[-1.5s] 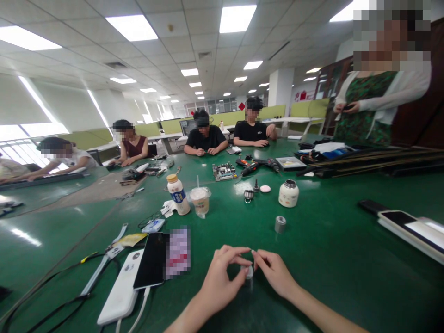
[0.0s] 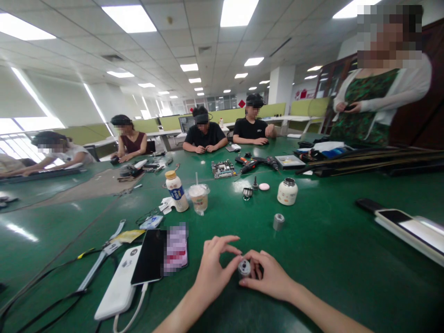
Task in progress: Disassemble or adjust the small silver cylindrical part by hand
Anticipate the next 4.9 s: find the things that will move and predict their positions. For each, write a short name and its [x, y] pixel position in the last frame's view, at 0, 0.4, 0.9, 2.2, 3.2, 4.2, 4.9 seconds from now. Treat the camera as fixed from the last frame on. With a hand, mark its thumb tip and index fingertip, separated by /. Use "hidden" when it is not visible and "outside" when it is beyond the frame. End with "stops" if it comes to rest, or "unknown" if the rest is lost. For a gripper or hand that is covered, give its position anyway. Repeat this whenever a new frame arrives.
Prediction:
left hand: [239, 255]/[238, 238] [229, 254]/[229, 239] [245, 266]/[246, 248] [229, 252]/[228, 238] [238, 271]/[246, 246] [226, 248]/[228, 236] [243, 261]/[244, 253]

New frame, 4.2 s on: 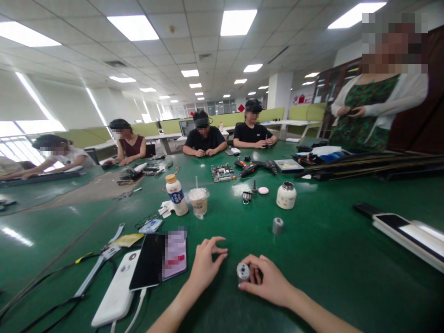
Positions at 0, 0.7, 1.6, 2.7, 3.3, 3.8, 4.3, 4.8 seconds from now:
left hand: [225, 253]/[227, 240] [242, 266]/[243, 258] [238, 271]/[244, 254] [223, 253]/[223, 238] [243, 271]/[242, 253] [240, 267]/[243, 252] [240, 268]/[241, 245] [240, 270]/[243, 250]

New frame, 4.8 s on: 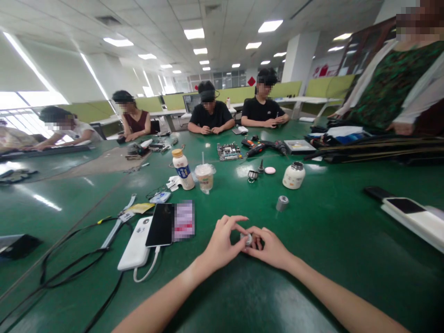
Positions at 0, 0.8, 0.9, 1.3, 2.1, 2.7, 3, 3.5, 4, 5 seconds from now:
left hand: [244, 237]/[249, 221] [228, 222]/[229, 210] [229, 224]/[228, 211] [243, 228]/[238, 215] [247, 238]/[252, 228] [230, 224]/[230, 212] [239, 224]/[237, 216] [242, 242]/[253, 224] [242, 228]/[241, 216] [247, 237]/[248, 224]

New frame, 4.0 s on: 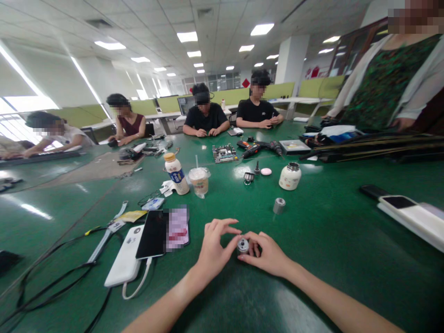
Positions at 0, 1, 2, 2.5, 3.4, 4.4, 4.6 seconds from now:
left hand: [238, 235]/[237, 223] [244, 244]/[244, 231] [241, 244]/[245, 229] [240, 240]/[242, 228] [240, 242]/[241, 229] [230, 228]/[228, 217] [228, 233]/[229, 220]

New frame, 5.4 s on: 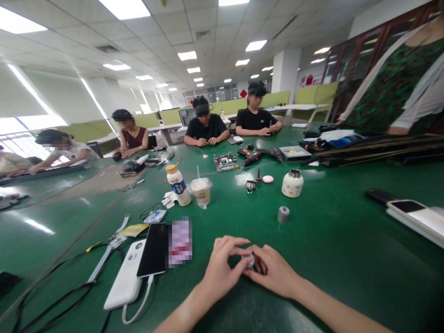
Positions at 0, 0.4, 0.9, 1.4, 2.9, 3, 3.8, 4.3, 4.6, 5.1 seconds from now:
left hand: [245, 258]/[249, 246] [246, 258]/[247, 239] [230, 242]/[228, 227] [242, 249]/[239, 236] [232, 242]/[232, 233] [239, 246]/[238, 237] [243, 262]/[251, 246] [244, 254]/[242, 234] [230, 242]/[231, 231] [238, 245]/[234, 232]

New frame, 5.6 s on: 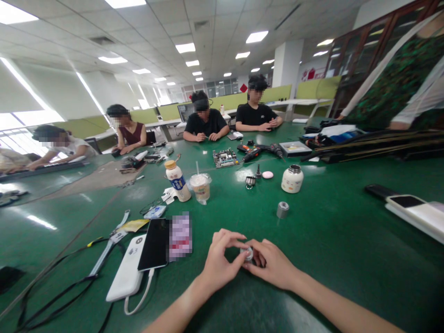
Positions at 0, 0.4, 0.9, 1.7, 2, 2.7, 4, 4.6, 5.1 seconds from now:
left hand: [245, 251]/[245, 240] [243, 254]/[246, 238] [230, 233]/[227, 222] [244, 248]/[239, 233] [244, 249]/[243, 235] [243, 253]/[247, 238] [234, 242]/[232, 227] [249, 253]/[246, 241] [246, 253]/[245, 236]

